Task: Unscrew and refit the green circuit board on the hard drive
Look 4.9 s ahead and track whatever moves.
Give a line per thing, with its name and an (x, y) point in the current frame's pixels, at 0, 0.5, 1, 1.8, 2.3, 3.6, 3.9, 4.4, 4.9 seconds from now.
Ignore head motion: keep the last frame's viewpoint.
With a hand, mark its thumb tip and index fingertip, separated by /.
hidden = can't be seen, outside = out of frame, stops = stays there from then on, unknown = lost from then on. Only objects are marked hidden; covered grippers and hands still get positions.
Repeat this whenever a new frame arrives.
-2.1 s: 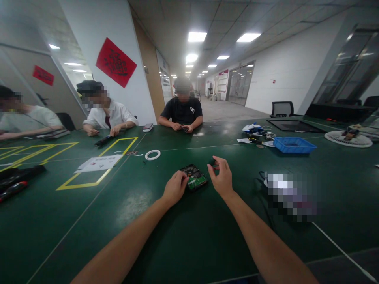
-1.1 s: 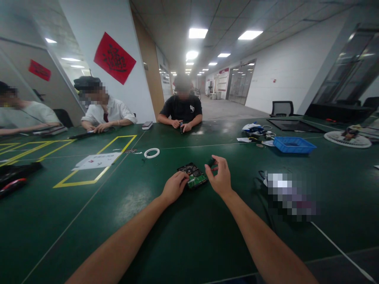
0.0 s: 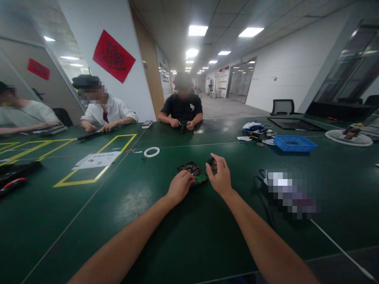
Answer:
left hand: (193, 178)/(194, 180) (195, 179)/(195, 181) (194, 179)/(195, 181) (195, 180)/(196, 181) (195, 184)/(197, 182) (196, 190)/(196, 180) (196, 190)/(196, 180) (195, 191)/(196, 178) (188, 184)/(190, 174)

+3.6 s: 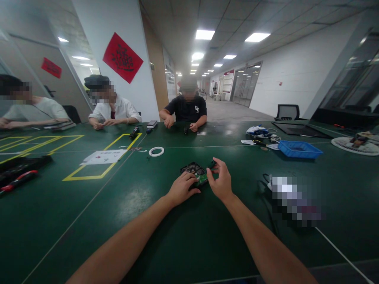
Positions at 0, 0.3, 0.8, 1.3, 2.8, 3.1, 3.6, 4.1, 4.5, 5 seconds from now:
left hand: (200, 192)/(200, 181) (199, 191)/(200, 182) (199, 192)/(200, 179) (192, 186)/(194, 176) (192, 191)/(195, 178) stops

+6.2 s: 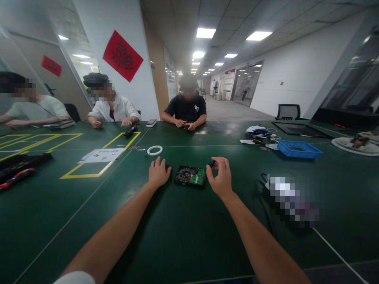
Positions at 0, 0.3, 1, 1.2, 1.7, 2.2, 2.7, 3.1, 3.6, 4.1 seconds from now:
left hand: (169, 167)/(165, 161) (166, 167)/(164, 168) (157, 167)/(161, 166) (160, 164)/(164, 163) (186, 170)/(190, 171) (200, 181)/(201, 181) (199, 181)/(201, 182) (199, 182)/(202, 182) (192, 177)/(195, 178) (193, 178)/(197, 177)

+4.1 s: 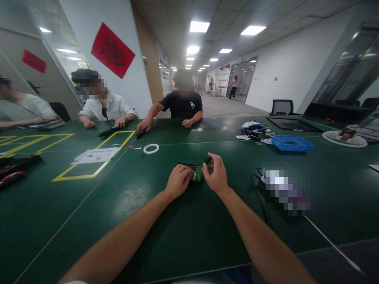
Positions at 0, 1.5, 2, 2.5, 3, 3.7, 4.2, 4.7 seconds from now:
black hard drive with green circuit board: (188, 173) (189, 176) (192, 188) stops
dark green-handled screwdriver: (207, 160) (215, 157) (215, 159) (212, 159) (213, 158) (211, 159) stops
left hand: (190, 175)/(195, 173) (188, 174)/(184, 169) (181, 180)/(184, 176) (183, 180)/(188, 171) (183, 181)/(188, 172) (185, 184)/(190, 175) stops
right hand: (206, 165)/(208, 153) (212, 160)/(217, 150) (213, 163)/(217, 149) (210, 163)/(214, 150) (210, 162)/(215, 150) (207, 162)/(215, 150) (205, 164)/(210, 152) (205, 164)/(211, 152)

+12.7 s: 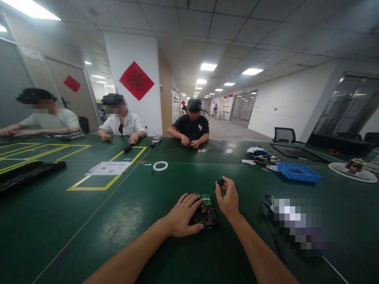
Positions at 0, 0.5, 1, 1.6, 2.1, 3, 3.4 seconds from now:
left hand: (202, 230)/(205, 200) (200, 227)/(203, 199) (201, 226)/(204, 199) (203, 222)/(205, 196) stops

